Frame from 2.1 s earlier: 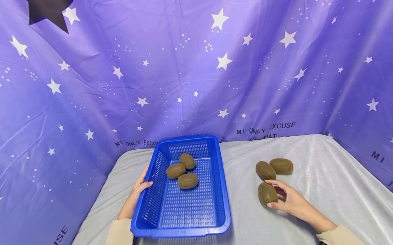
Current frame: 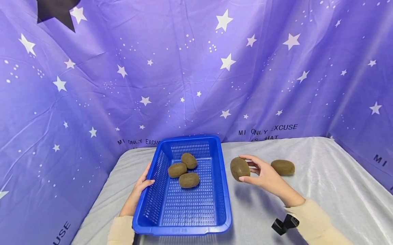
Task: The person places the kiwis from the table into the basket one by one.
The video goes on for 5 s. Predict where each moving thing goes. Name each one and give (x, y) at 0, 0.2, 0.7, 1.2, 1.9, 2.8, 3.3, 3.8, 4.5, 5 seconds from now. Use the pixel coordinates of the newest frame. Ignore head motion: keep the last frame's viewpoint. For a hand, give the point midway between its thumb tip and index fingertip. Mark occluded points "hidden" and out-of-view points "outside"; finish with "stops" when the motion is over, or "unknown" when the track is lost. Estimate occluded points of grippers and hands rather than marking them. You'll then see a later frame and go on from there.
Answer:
brown kiwi: (240, 169) (236, 167) (228, 164) (220, 165) (216, 167) (197, 196) stops
right hand: (243, 168) (238, 165) (231, 162) (222, 162) (217, 165) (234, 169) (258, 165) (280, 160) (292, 162) (289, 166)

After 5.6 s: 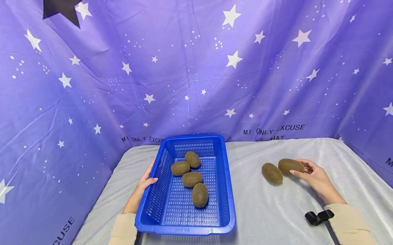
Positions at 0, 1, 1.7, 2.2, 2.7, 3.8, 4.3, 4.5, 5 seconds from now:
brown kiwi: (291, 167) (278, 162) (259, 168) (241, 171) (225, 177) (212, 193) stops
right hand: (297, 167) (285, 162) (265, 168) (248, 170) (230, 176) (225, 176) (235, 173) (243, 169) (264, 162)

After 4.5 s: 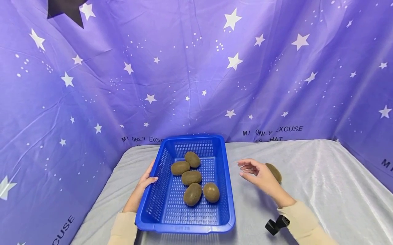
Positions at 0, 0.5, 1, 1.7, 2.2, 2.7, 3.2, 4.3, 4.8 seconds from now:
brown kiwi: (273, 173) (273, 173) (273, 173) (271, 173) (271, 173) (268, 169) (256, 163) (222, 162) (216, 163)
right hand: (243, 169) (263, 162) (269, 163) (270, 167) (270, 167) (267, 163) (255, 157) (219, 158) (213, 160)

